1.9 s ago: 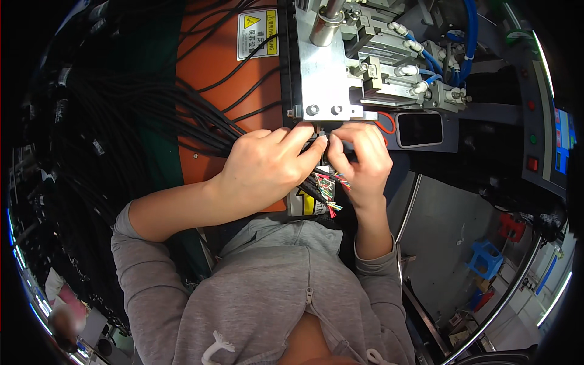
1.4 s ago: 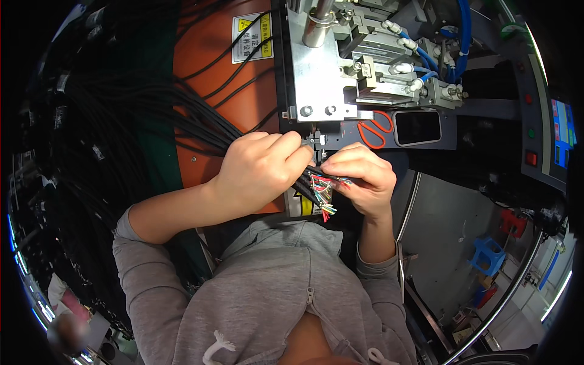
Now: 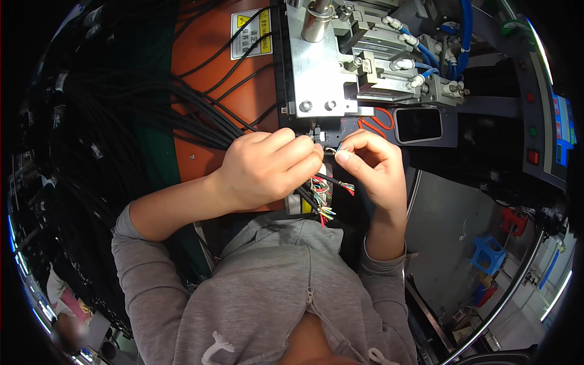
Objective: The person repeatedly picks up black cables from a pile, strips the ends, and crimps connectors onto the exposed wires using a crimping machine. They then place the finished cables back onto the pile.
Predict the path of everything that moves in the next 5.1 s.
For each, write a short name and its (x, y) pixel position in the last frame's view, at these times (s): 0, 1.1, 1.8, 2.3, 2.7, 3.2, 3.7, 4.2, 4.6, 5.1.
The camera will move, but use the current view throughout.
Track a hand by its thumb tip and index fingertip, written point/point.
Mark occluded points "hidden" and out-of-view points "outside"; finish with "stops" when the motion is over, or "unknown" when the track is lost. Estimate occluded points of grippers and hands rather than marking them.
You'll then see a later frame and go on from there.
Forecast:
left hand: (305, 162)/(318, 151) (292, 150)/(297, 143) (315, 167)/(311, 152) (313, 159)/(312, 148) (313, 159)/(312, 148) (303, 165)/(318, 140) (303, 159)/(317, 140) (307, 151)/(321, 136) (307, 151)/(321, 135) (295, 159)/(307, 144)
right hand: (337, 155)/(340, 155) (327, 133)/(333, 133) (326, 161)/(331, 147) (320, 155)/(329, 139) (333, 153)/(333, 144) (334, 154)/(341, 148) (332, 141)/(336, 141) (332, 137)/(335, 137) (333, 134)/(337, 133) (323, 157)/(327, 138)

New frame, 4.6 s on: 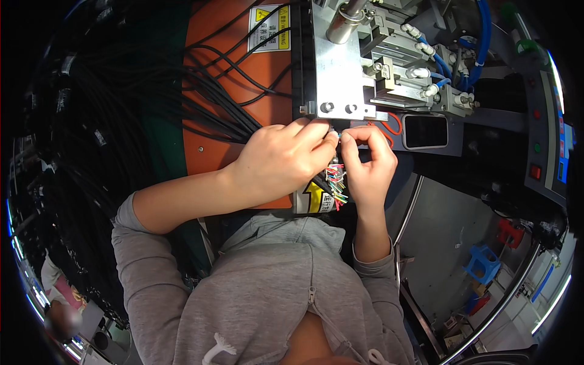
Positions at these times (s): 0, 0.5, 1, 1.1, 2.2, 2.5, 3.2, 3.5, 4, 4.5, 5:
bundle of black cables with stripped ends: (235, 126) (232, 126) (225, 125) (222, 122) (222, 130) (231, 130) (230, 122) (223, 123) (230, 118) (228, 121) (226, 128)
left hand: (317, 150)/(333, 136) (306, 159)/(319, 144) (294, 147)/(302, 135) (297, 145)/(304, 132) (308, 158)/(316, 152) (307, 163)/(334, 150) (314, 149)/(329, 134) (302, 149)/(313, 140) (329, 186)/(340, 156) (322, 162)/(320, 150) (308, 160)/(320, 150)
right hand: (343, 136)/(348, 134) (333, 157)/(339, 139) (326, 168)/(322, 154) (318, 168)/(316, 154) (333, 147)/(348, 147) (349, 153)/(354, 149) (340, 136)/(341, 140) (338, 133)/(341, 135) (339, 171)/(352, 161) (332, 155)/(343, 145) (339, 153)/(349, 149)

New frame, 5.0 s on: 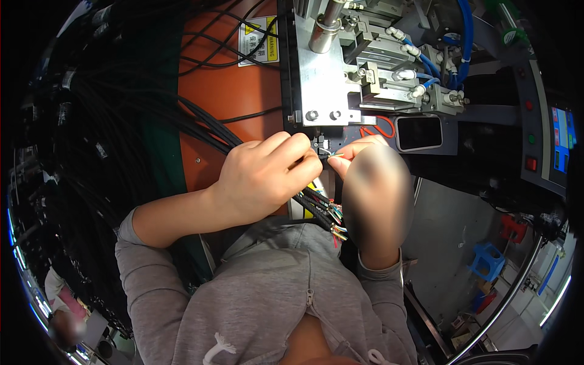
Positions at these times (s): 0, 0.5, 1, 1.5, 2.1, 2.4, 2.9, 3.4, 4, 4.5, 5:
bundle of black cables with stripped ends: (222, 139) (228, 139) (230, 144) (227, 132) (217, 137) (215, 135) (224, 144) (224, 140) (226, 141) (227, 150) (224, 137)
left hand: (302, 167)/(312, 156) (304, 160)/(327, 147) (306, 163)/(322, 147) (305, 154)/(317, 144) (281, 155)/(294, 140) (276, 164)/(300, 142) (311, 182)/(321, 166) (317, 171)/(319, 160) (303, 167)/(319, 154) (302, 164)/(323, 147) (308, 152)/(314, 143)
right hand: (331, 159)/(341, 154) (340, 147)/(341, 143) (335, 147)/(339, 151) (332, 140)/(331, 142) (313, 173)/(305, 160) (304, 173)/(297, 159) (327, 177)/(342, 172) (321, 164)/(342, 151) (335, 165)/(344, 163) (334, 149)/(339, 151) (335, 137)/(336, 140)

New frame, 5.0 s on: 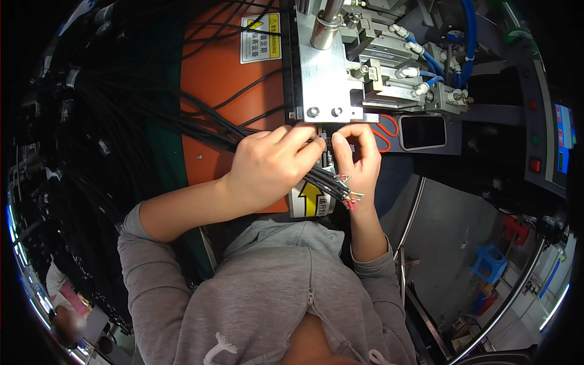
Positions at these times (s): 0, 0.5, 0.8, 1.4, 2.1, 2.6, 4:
left hand: (309, 150)/(316, 141) (300, 164)/(311, 144) (310, 179)/(324, 158) (313, 166)/(309, 160) (305, 159)/(328, 144) (307, 157)/(324, 143) (317, 164)/(316, 154)
right hand: (337, 135)/(338, 138) (320, 181)/(321, 168) (347, 168)/(361, 161) (333, 152)/(346, 152) (338, 142)/(340, 144) (336, 139)/(336, 147) (325, 158)/(333, 153)

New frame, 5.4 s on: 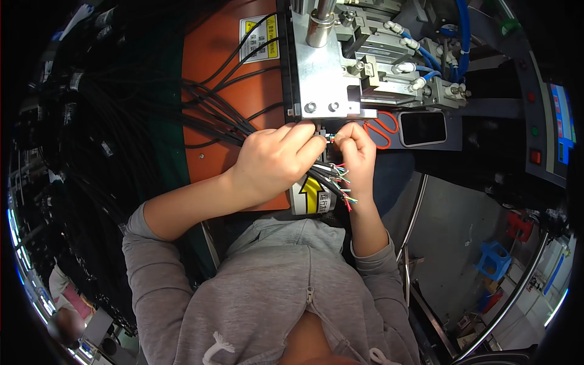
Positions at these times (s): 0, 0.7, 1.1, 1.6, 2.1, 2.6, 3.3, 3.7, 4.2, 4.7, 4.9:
bundle of black cables with stripped ends: (233, 128) (231, 126) (231, 125) (232, 126) (235, 135) (237, 141) (238, 136) stops
left hand: (308, 152)/(320, 139) (315, 182)/(331, 155) (323, 166)/(316, 153) (315, 161)/(307, 154) (307, 158)/(330, 147) (305, 155)/(326, 139) (307, 153)/(326, 139) (305, 150)/(327, 137) (300, 159)/(319, 139) (308, 170)/(325, 144) (307, 165)/(331, 148)
right hand: (337, 136)/(336, 140) (326, 169)/(338, 161) (314, 163)/(329, 140) (323, 148)/(339, 146) (342, 144)/(346, 141) (336, 138)/(340, 142) (340, 137)/(341, 138) (334, 137)/(338, 142) (350, 138)/(353, 139) (336, 153)/(346, 147) (339, 155)/(344, 152)

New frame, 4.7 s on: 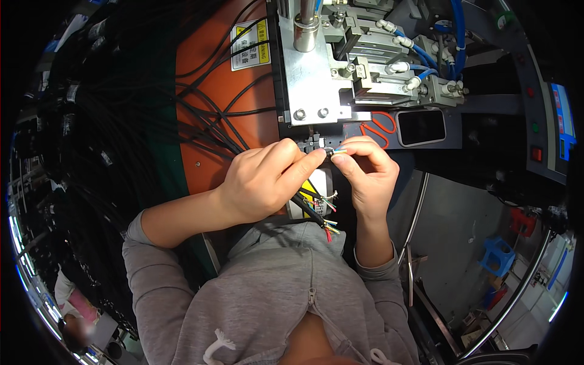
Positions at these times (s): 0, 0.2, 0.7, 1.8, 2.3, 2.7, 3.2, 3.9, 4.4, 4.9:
left hand: (303, 175)/(319, 149) (302, 170)/(325, 152) (304, 162)/(321, 146) (281, 157)/(284, 144) (312, 168)/(316, 151) (306, 166)/(304, 158) (304, 172)/(328, 152) (303, 154)/(315, 141) (284, 154)/(288, 142) (312, 171)/(319, 152)
right hand: (331, 157)/(340, 151) (333, 158)/(339, 155) (333, 146)/(336, 148) (329, 155)/(337, 144) (329, 153)/(345, 139) (328, 147)/(340, 146) (340, 148)/(343, 146) (332, 142)/(332, 144) (319, 182)/(319, 169) (327, 165)/(347, 149)

